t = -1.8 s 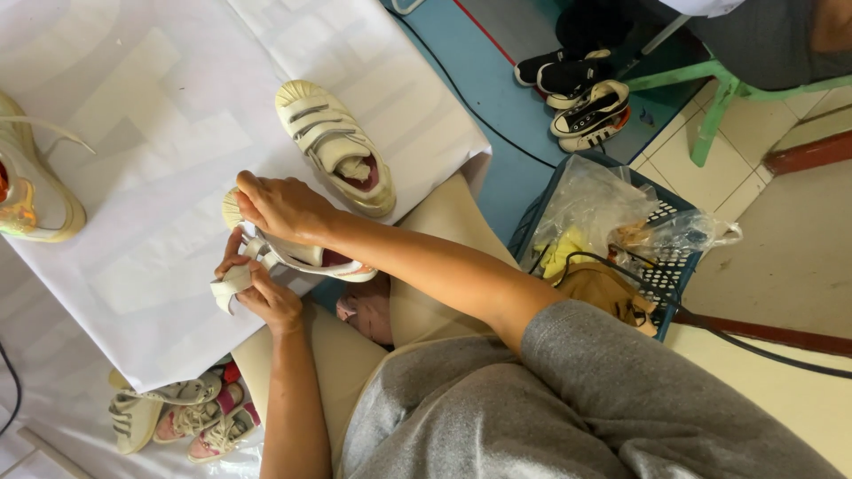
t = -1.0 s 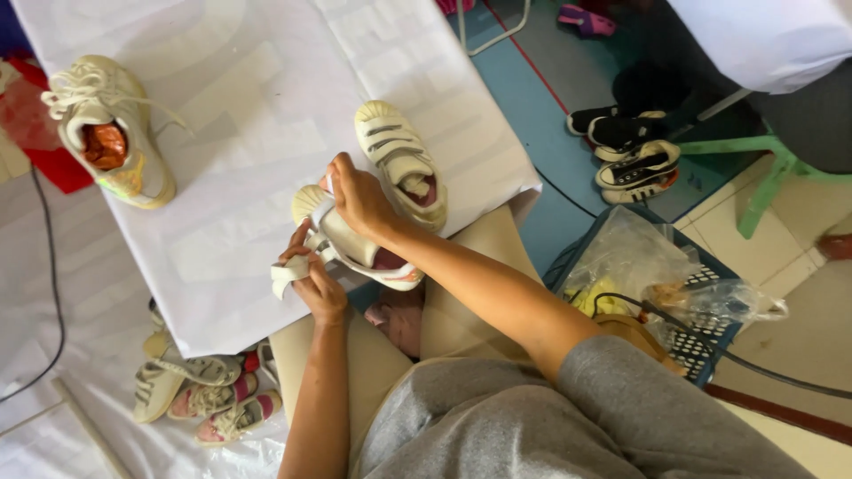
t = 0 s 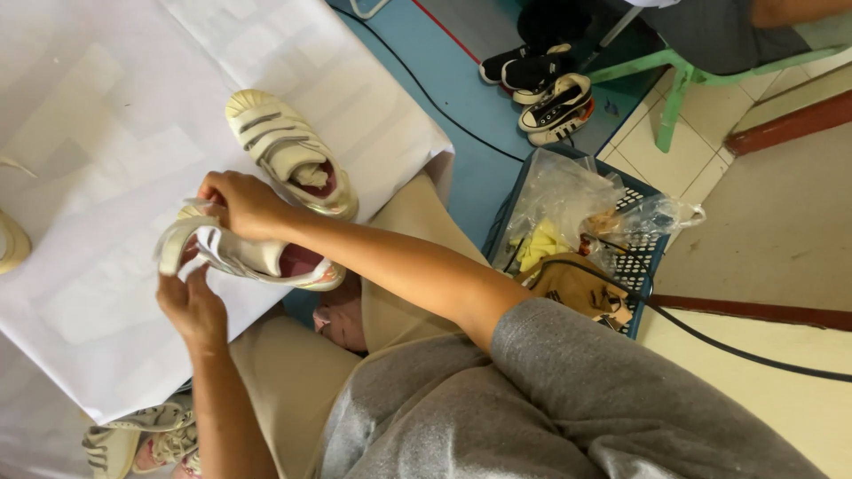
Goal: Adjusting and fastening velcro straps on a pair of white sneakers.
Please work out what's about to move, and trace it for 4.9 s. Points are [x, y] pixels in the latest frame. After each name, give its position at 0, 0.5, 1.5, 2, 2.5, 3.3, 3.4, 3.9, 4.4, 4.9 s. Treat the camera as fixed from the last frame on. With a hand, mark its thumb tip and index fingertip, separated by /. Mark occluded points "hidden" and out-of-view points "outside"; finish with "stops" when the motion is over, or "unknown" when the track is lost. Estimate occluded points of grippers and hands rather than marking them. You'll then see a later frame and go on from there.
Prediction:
white velcro sneaker: [260, 253] [262, 252] [253, 244] [251, 245] [245, 249] [237, 249] [241, 246] [241, 253] [239, 243] [233, 242]
left hand: [202, 268]/[190, 242] [211, 224]/[210, 228] [189, 240]/[182, 252] [176, 234]/[182, 249] [161, 259]/[170, 265] [270, 266]/[262, 259] [268, 264]/[248, 247] [228, 246]/[216, 221] [244, 262]/[234, 230] [256, 253]/[218, 234]
right hand: [206, 213]/[205, 201] [225, 218]/[223, 209] [233, 200]/[237, 203] [225, 199]/[211, 185] [215, 204]/[215, 206] [225, 203]/[213, 198] [226, 205]/[213, 202] [268, 230]/[256, 224] [277, 233]/[263, 224] [273, 238]/[258, 217]

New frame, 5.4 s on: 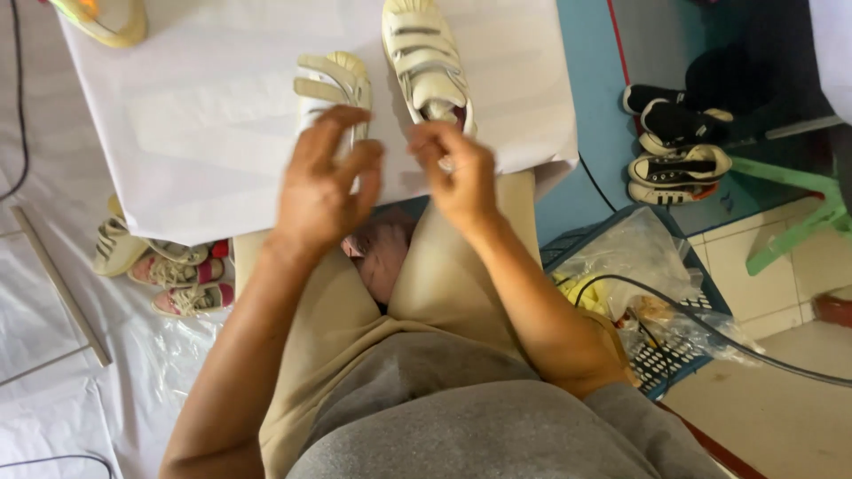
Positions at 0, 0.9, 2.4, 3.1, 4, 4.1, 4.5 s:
white velcro sneaker: [429, 77] [438, 106] [418, 107] stops
left hand: [373, 158]/[379, 153] [476, 117]/[460, 107] [368, 64]/[392, 60] [384, 102]/[373, 90] [410, 119]/[386, 72] [407, 118]/[398, 92] [407, 119]/[396, 114]
right hand: [417, 141]/[408, 141] [469, 148]/[470, 111] [460, 141]/[453, 105] [462, 122]/[460, 88] [456, 72]/[449, 71] [456, 70]/[453, 73] [443, 85]/[447, 74]

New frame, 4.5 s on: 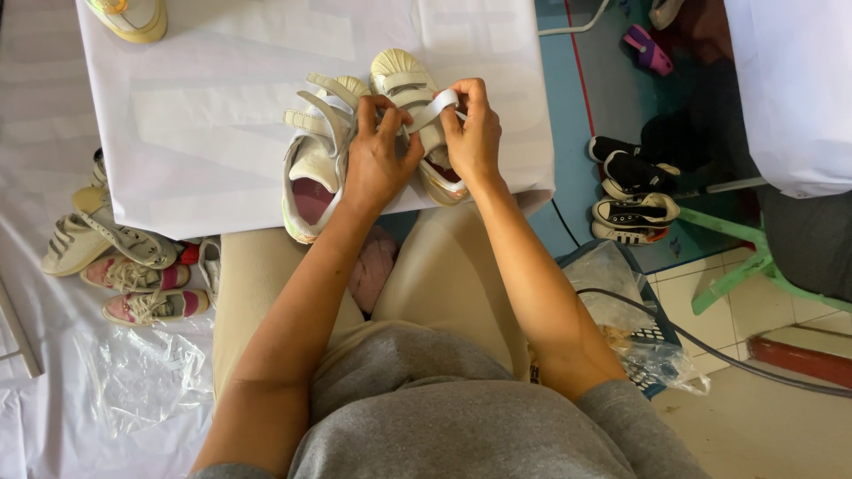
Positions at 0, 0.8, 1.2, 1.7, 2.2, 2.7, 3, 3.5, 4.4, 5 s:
left hand: [413, 130]/[405, 124] [407, 134]/[402, 116] [408, 124]/[400, 114] [404, 129]/[401, 115] [405, 129]/[403, 111] [441, 88]/[433, 80] [432, 100]/[427, 88] stops
right hand: [448, 105]/[452, 95] [454, 94]/[455, 98] [432, 114]/[449, 55] [432, 102]/[438, 105] [468, 83]/[459, 112] [449, 88]/[437, 96] [452, 89]/[450, 108] [451, 90]/[444, 88] stops

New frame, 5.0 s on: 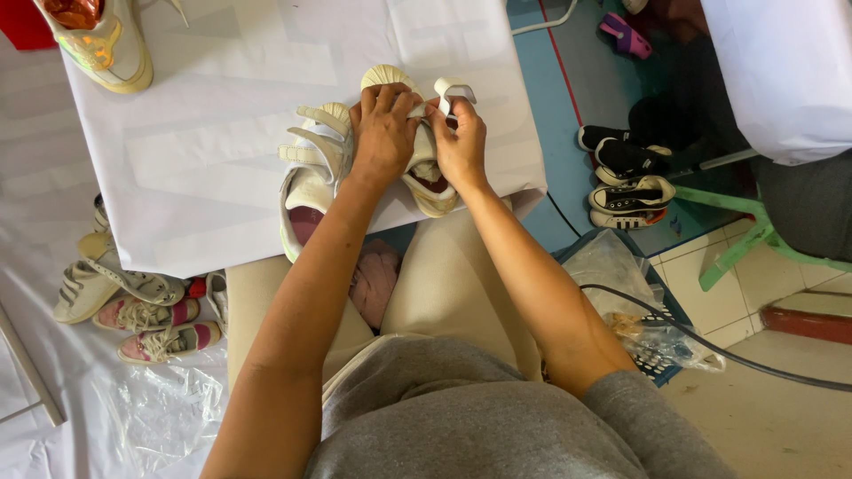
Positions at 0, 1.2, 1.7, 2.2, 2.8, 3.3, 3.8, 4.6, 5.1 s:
left hand: [413, 118]/[417, 102] [344, 82]/[351, 91] [396, 120]/[383, 103] [391, 122]/[369, 87] [383, 126]/[365, 79] [382, 126]/[385, 105] [382, 126]/[385, 107] [424, 101]/[411, 70] [420, 104]/[413, 88]
right hand: [431, 107]/[429, 108] [443, 103]/[434, 110] [425, 115]/[435, 100] [405, 125]/[415, 117] [429, 110]/[430, 110] [405, 116]/[420, 112] [416, 100]/[436, 95] [428, 104]/[433, 97] [428, 105]/[429, 97]

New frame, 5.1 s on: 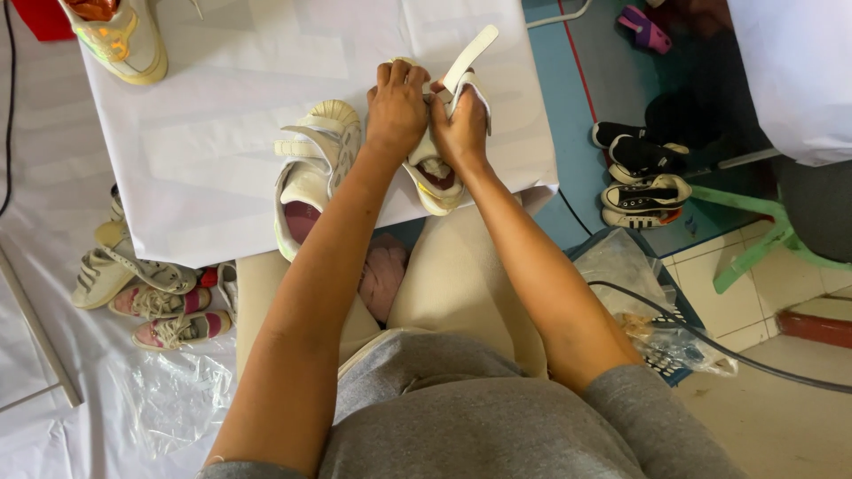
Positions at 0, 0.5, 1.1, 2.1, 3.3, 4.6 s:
left hand: [429, 95]/[423, 79] [421, 91]/[423, 87] [406, 90]/[413, 83] [377, 97]/[373, 58] [388, 102]/[382, 89] [390, 99]/[376, 83]
right hand: [437, 96]/[438, 87] [434, 97]/[437, 86] [432, 100]/[432, 90] [417, 102]/[408, 88] [411, 114]/[411, 91] [410, 114]/[409, 91]

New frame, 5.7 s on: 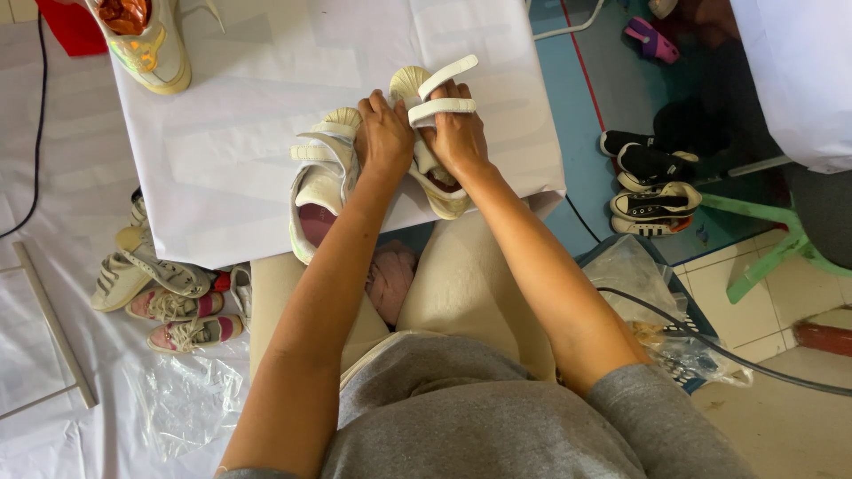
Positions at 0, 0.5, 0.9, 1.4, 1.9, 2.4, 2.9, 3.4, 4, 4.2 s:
left hand: [397, 100]/[384, 97] [400, 107]/[399, 105] [397, 103]/[390, 97] [396, 102]/[392, 96] [395, 103]/[379, 91] [395, 104]/[388, 104] stops
right hand: [421, 120]/[429, 87] [423, 120]/[432, 90] [419, 118]/[423, 99] [421, 111]/[419, 103] [417, 108]/[417, 106] [425, 108]/[422, 104] [425, 106]/[411, 88] [422, 108]/[421, 99] [433, 105]/[431, 83] [442, 109]/[430, 86]

